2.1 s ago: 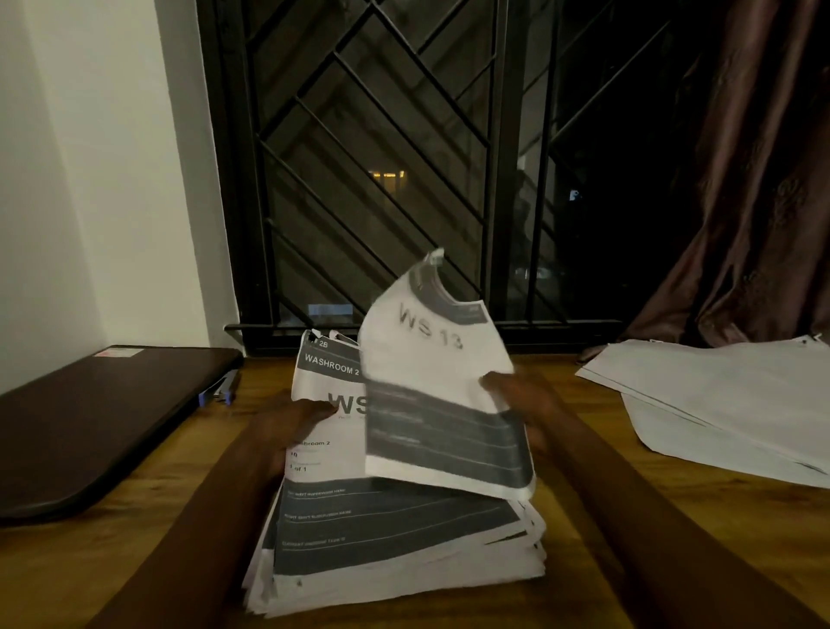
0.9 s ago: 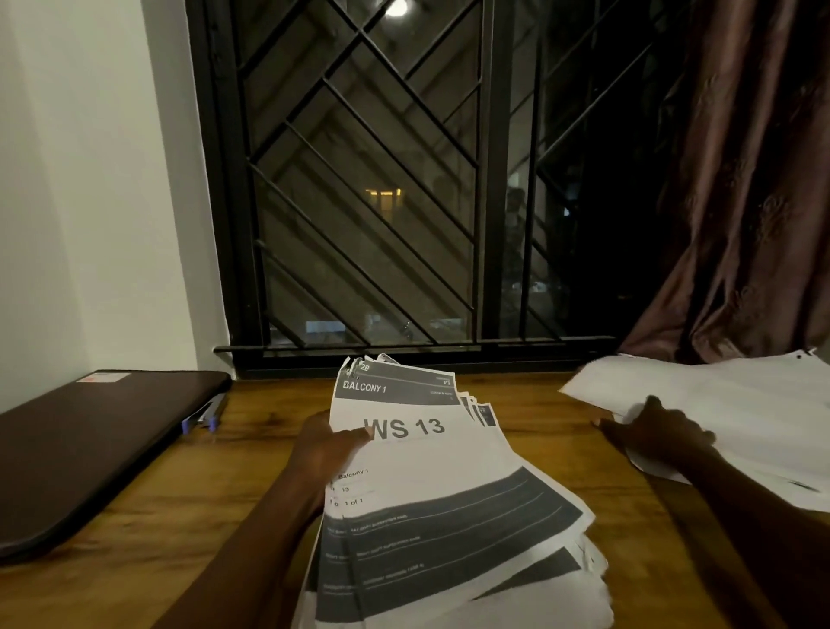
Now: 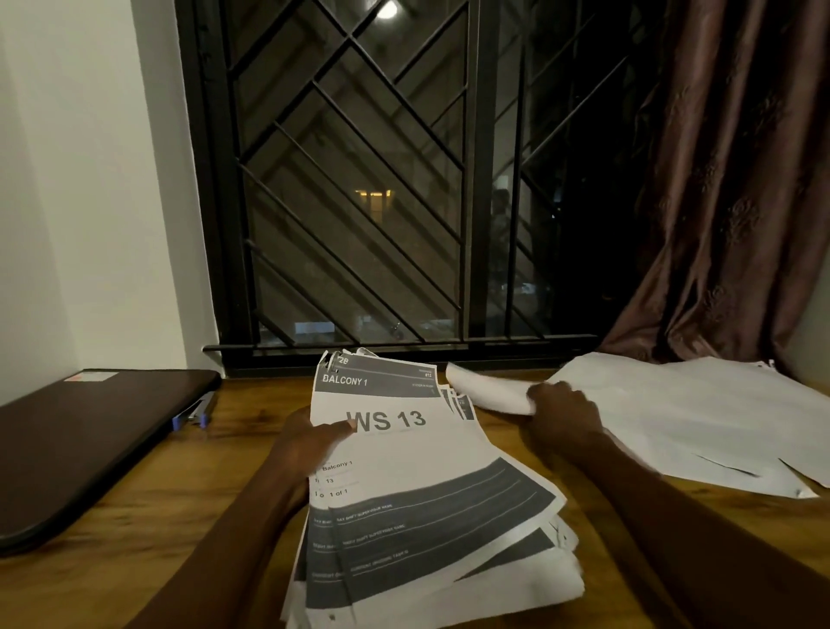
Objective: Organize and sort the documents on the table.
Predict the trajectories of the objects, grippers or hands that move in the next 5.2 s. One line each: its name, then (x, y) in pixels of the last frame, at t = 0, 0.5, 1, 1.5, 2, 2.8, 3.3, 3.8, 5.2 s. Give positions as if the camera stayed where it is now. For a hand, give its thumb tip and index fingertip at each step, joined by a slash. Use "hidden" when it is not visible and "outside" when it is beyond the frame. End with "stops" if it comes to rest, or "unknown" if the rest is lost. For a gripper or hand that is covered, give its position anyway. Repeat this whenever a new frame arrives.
stack of printed papers: (418, 499) (418, 492) (413, 517) (398, 504) (385, 493) (378, 497) (401, 495) (394, 473) (455, 438)
WS 13 Balcony 1 sheet: (412, 473) (411, 468) (341, 487) hidden hidden hidden hidden hidden hidden
photo wall instruction sheet: (551, 409) (492, 366) (435, 451) (404, 461) (378, 470) (321, 471) hidden hidden hidden
WS 14 Balcony 2 sheet: (694, 409) (694, 409) (694, 409) (633, 406) (580, 404) (442, 456) (401, 459) (393, 441) (480, 409)
WS 17 Living Room sheet: hidden hidden (667, 458) (667, 458) (667, 458) (667, 458) (650, 422) (517, 349) (560, 579)
left hand: (360, 423)/(354, 426) (350, 404)/(360, 416) (376, 407)/(380, 410) unknown
right hand: (524, 411)/(531, 392) (496, 390)/(496, 397) (467, 430)/(477, 415) unknown

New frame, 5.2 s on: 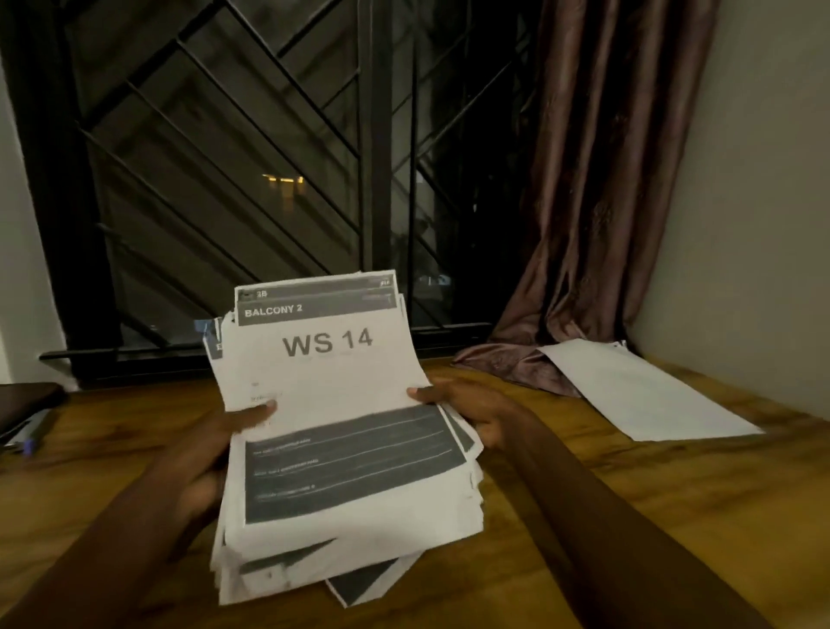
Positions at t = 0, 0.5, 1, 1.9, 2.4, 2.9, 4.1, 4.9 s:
stack of printed papers: (340, 434) (330, 477) (318, 469) (311, 463) (312, 339) (257, 351) (252, 377) (243, 361)
WS 14 Balcony 2 sheet: (340, 405) (327, 452) (316, 450) hidden hidden hidden hidden hidden
WS 17 Living Room sheet: (373, 577) (345, 587) (312, 585) (267, 615) hidden hidden hidden hidden
WS 15 Balcony 3 sheet: (642, 389) (643, 392) (488, 362) (289, 437) (260, 344) (154, 378) (118, 420) (106, 390)
left hand: (284, 408)/(297, 393) (257, 451)/(274, 425) (250, 446)/(265, 421) (251, 422)/(255, 388) (240, 286)/(228, 265) (176, 291)/(117, 248) (160, 290)/(162, 269) (142, 284)/(164, 273)
right hand: (406, 396)/(399, 400) (564, 384)/(622, 374) (495, 354)/(498, 355) (373, 387)/(419, 361) (385, 309)/(386, 278) (340, 308)/(349, 277) (320, 308)/(335, 276) (307, 317)/(326, 297)

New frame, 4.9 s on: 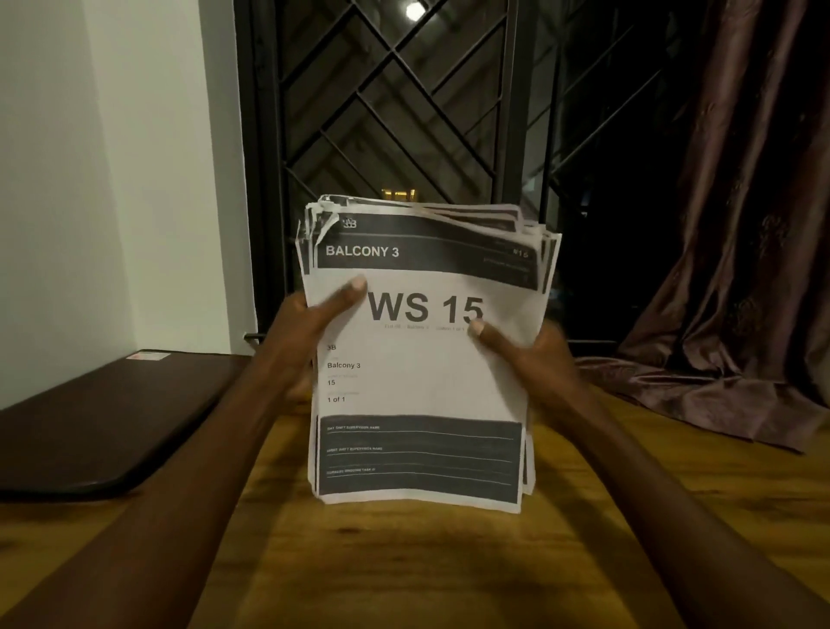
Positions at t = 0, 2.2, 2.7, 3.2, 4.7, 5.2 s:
stack of printed papers: (421, 353) (382, 463) (374, 478) (365, 455) (319, 497) (315, 487)
WS 13 Balcony 1 sheet: hidden hidden hidden hidden (250, 515) (284, 499)
photo wall instruction sheet: hidden hidden (344, 458) (364, 440) (367, 443) (393, 404)
WS 14 Balcony 2 sheet: hidden (387, 450) (473, 425) (652, 472) (625, 464) (625, 464)
WS 15 Balcony 3 sheet: (421, 357) (677, 470) (677, 470) hidden hidden hidden
left hand: (362, 288)/(366, 280) (338, 412)/(342, 396) (350, 407)/(349, 392) (314, 404)/(321, 381) (280, 418)/(289, 392) (271, 404)/(278, 393)
right hand: (476, 321)/(488, 305) (470, 395)/(481, 414) (517, 389)/(515, 393) (675, 452)/(713, 446) (431, 413)/(429, 406) (458, 392)/(458, 391)

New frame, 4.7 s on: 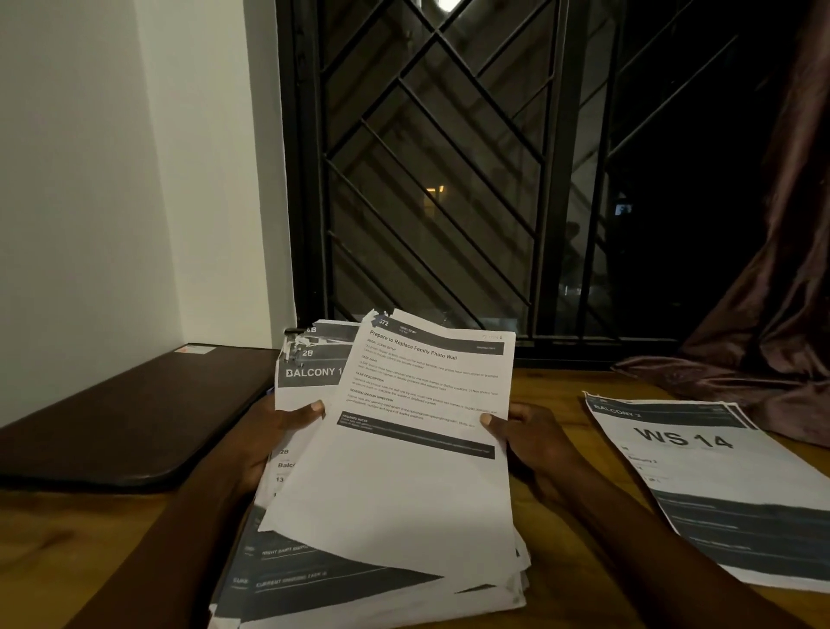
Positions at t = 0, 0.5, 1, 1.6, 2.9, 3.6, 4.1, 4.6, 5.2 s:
stack of printed papers: (370, 499) (363, 488) (280, 420) (360, 466) (372, 465) (382, 487) (382, 473) (381, 471) (376, 487)
WS 13 Balcony 1 sheet: (305, 519) (337, 501) (279, 407) (362, 452) (690, 476) (703, 477) (703, 477) hidden hidden
photo wall instruction sheet: (415, 444) (441, 403) (430, 429) hidden hidden hidden hidden hidden hidden
WS 10 Washroom 2 sheet: hidden hidden hidden hidden (370, 454) (424, 421) (552, 451) (693, 484) (715, 486)
WS 08 Bedroom 3 sheet: hidden hidden hidden hidden hidden (383, 559) (394, 467) (393, 468) (420, 447)
left hand: (332, 416)/(335, 388) (318, 400)/(324, 389) (236, 362)/(252, 361) (315, 390)/(324, 384) (326, 392)/(338, 380) (352, 394)/(350, 375) (336, 405)/(345, 381) (345, 401)/(343, 377) (340, 396)/(346, 373)
right hand: (484, 414)/(480, 406) (513, 392)/(512, 391) (447, 413)/(444, 402) (428, 388)/(441, 408) (661, 407)/(670, 400) (486, 389)/(485, 385) unknown

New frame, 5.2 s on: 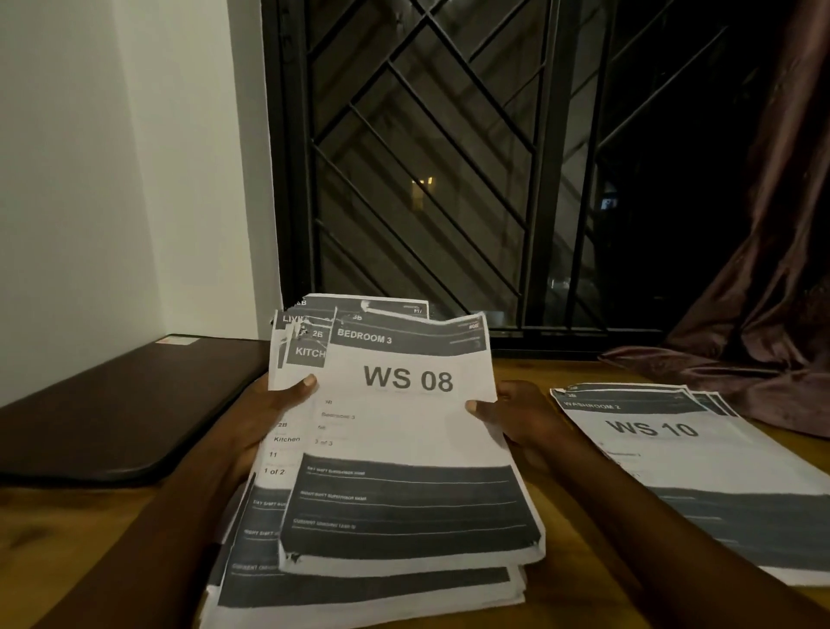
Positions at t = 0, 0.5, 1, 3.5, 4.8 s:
stack of printed papers: (363, 480) (363, 471) (363, 463) (370, 462) hidden
WS 08 Bedroom 3 sheet: (409, 438) (537, 454) (701, 475) hidden hidden
WS 11 Kitchen sheet: (288, 467) (329, 463) (363, 459) hidden hidden
WS 16 Living Room sheet: hidden hidden hidden (683, 468) (722, 461)
pre-wash sorting instruction sheet: hidden hidden hidden (374, 455) (373, 430)

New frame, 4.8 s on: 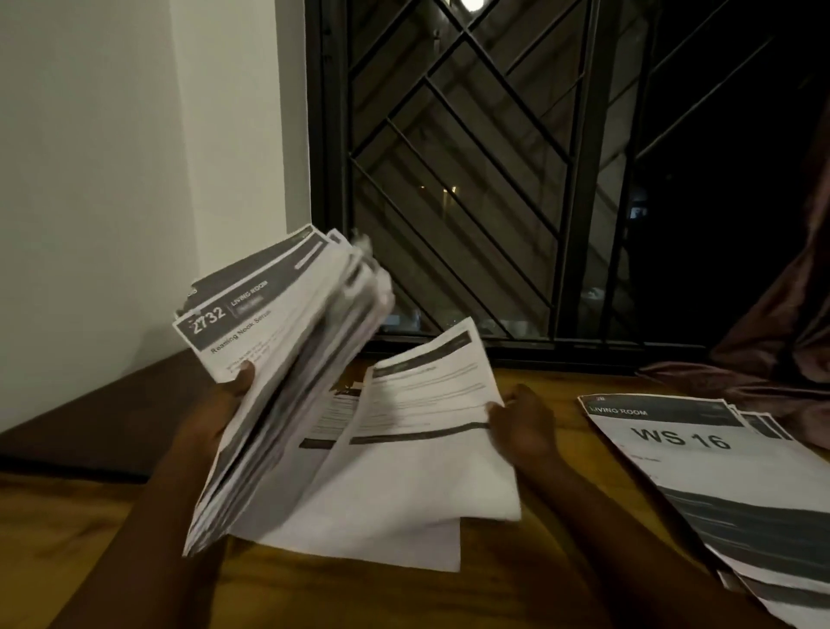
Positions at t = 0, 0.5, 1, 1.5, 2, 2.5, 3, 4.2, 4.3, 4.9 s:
stack of printed papers: hidden (399, 446) (412, 477) (344, 454) (376, 424) (437, 465) (343, 408) (355, 420) (337, 414) (437, 469)
pre-wash sorting instruction sheet: (409, 438) hidden hidden hidden (387, 538) (387, 538) (387, 538) (387, 538) (387, 538) hidden
2732 Reading Nook sheet: hidden (397, 433) (442, 439) (562, 471) (519, 521) (519, 521) (519, 521) (519, 521) hidden hidden
2933 Coffee Table sheet: hidden hidden (394, 579) (353, 457) (384, 431) (457, 466) (591, 453) (536, 536) (536, 536) hidden
2683 Living Room sheet: hidden hidden hidden hidden hidden hidden (354, 409) (591, 459) (571, 466) (615, 521)
2930 Snack Storage sheet: hidden hidden hidden hidden hidden hidden hidden (357, 420) (340, 414) (440, 470)
right hand: (496, 401)/(497, 399) (502, 393)/(497, 418) (505, 414)/(512, 427) (604, 449)/(627, 432) (525, 344)/(501, 381) (506, 408)/(526, 405) (618, 414)/(626, 415) (627, 419)/(628, 426) (624, 422)/(626, 427) (499, 403)/(518, 397)

